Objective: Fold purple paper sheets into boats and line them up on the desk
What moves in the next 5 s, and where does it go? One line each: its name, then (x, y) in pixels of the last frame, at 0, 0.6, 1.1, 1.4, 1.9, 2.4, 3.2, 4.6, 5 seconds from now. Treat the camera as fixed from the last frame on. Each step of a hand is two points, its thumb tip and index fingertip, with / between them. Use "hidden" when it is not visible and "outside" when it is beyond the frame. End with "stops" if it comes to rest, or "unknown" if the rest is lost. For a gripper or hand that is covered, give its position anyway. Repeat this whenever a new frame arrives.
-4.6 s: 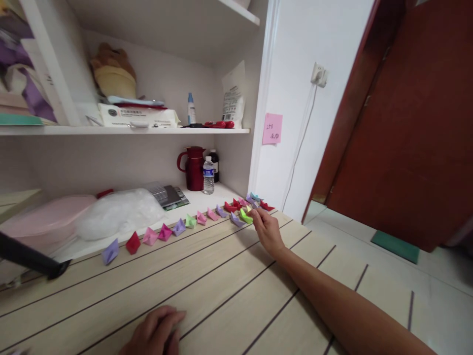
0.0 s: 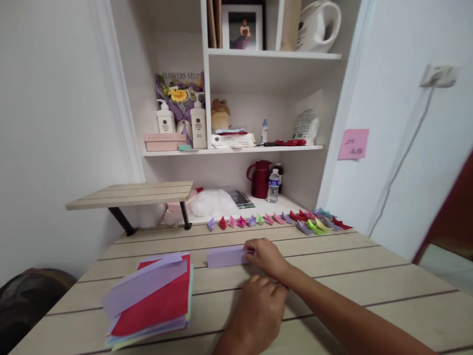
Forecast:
purple paper sheet: (228, 256) outside outside outside outside outside (306, 353) outside outside
left hand: (287, 303)/(282, 298) outside outside outside outside/(270, 331) outside/(272, 330) outside outside outside
right hand: (247, 258)/(245, 257) outside outside outside outside/(381, 352) outside/(382, 351) outside outside outside

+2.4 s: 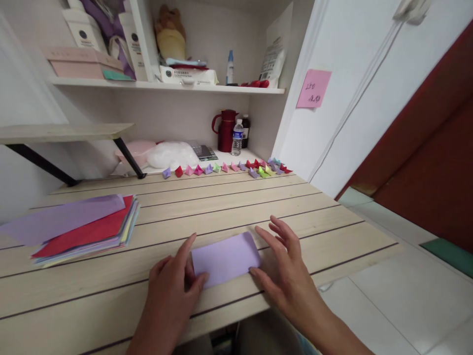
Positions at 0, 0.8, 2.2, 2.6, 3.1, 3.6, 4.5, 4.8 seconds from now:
purple paper sheet: (225, 259) (219, 248) (223, 283) (227, 290) (228, 270) (230, 281) (237, 281) (228, 276)
left hand: (198, 271)/(195, 239) (247, 298)/(237, 261) (231, 327)/(232, 294) (230, 338)/(242, 305) (227, 322)/(232, 280) (229, 324)/(235, 291) (213, 333)/(229, 301) (203, 339)/(227, 303)
right hand: (261, 266)/(257, 234) (243, 281)/(234, 267) (262, 313)/(240, 295) (265, 312)/(245, 296) (254, 313)/(249, 264) (281, 299)/(255, 286) (256, 305)/(256, 299) (224, 274)/(239, 273)

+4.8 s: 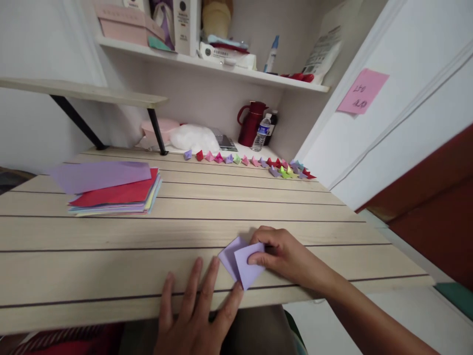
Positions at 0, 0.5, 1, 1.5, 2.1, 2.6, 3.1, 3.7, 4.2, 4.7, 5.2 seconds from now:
left hand: (213, 312)/(242, 286) (233, 313)/(240, 286) (235, 314)/(240, 287) (235, 316)/(239, 288) (233, 314)/(238, 288) (232, 314)/(237, 287) (223, 309)/(231, 283) (207, 305)/(229, 274) (210, 297)/(232, 270) unknown
right hand: (246, 258)/(258, 260) (235, 256)/(246, 253) (227, 258)/(237, 254) (226, 259)/(238, 254) (228, 256)/(238, 253) (228, 255)/(238, 253) (228, 257)/(236, 252) (228, 255)/(235, 250) (227, 254)/(235, 250) (228, 254)/(235, 249) (230, 255)/(233, 245)

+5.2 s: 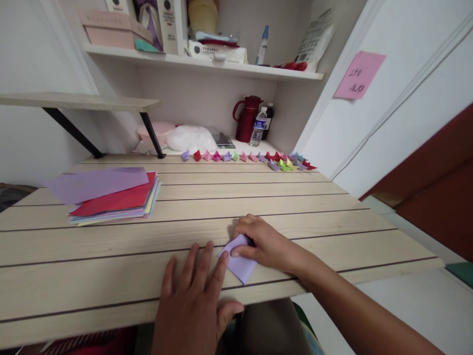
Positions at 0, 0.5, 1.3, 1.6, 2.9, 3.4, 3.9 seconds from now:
left hand: (224, 294)/(228, 257) (225, 300)/(228, 257) (221, 295)/(229, 257) (222, 291)/(228, 256) (215, 288)/(227, 258) unknown
right hand: (232, 254)/(235, 243) (257, 323)/(242, 272) (257, 318)/(240, 280) (266, 306)/(243, 276) (245, 316)/(243, 274) (252, 300)/(241, 276) (278, 301)/(253, 277)

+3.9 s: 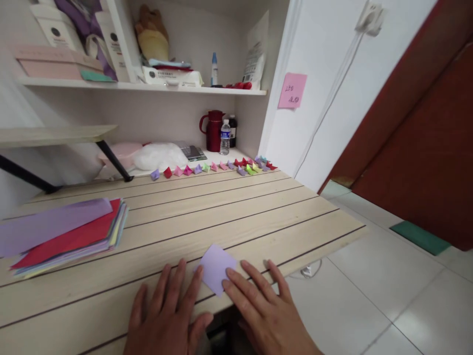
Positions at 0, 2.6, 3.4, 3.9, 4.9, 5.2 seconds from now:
purple paper sheet: (217, 268) (219, 271) (219, 273) (232, 277) (210, 287) (212, 287)
left hand: (195, 307)/(199, 274) (194, 308)/(199, 270) (209, 312)/(207, 286) (234, 315)/(239, 283) (211, 323)/(216, 295) (210, 334)/(216, 303)
right hand: (248, 303)/(223, 287) (243, 343)/(229, 289) (241, 267)/(232, 238) (254, 268)/(235, 239) (244, 299)/(236, 302) (242, 290)/(235, 289)

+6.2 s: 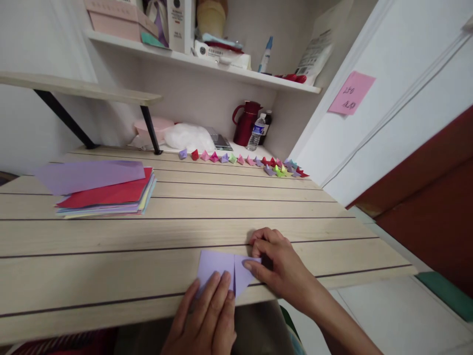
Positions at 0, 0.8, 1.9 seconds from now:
left hand: (226, 319)/(232, 295) (223, 324)/(244, 292) unknown
right hand: (248, 262)/(256, 264) (249, 263)/(258, 264) (287, 237)/(277, 226)

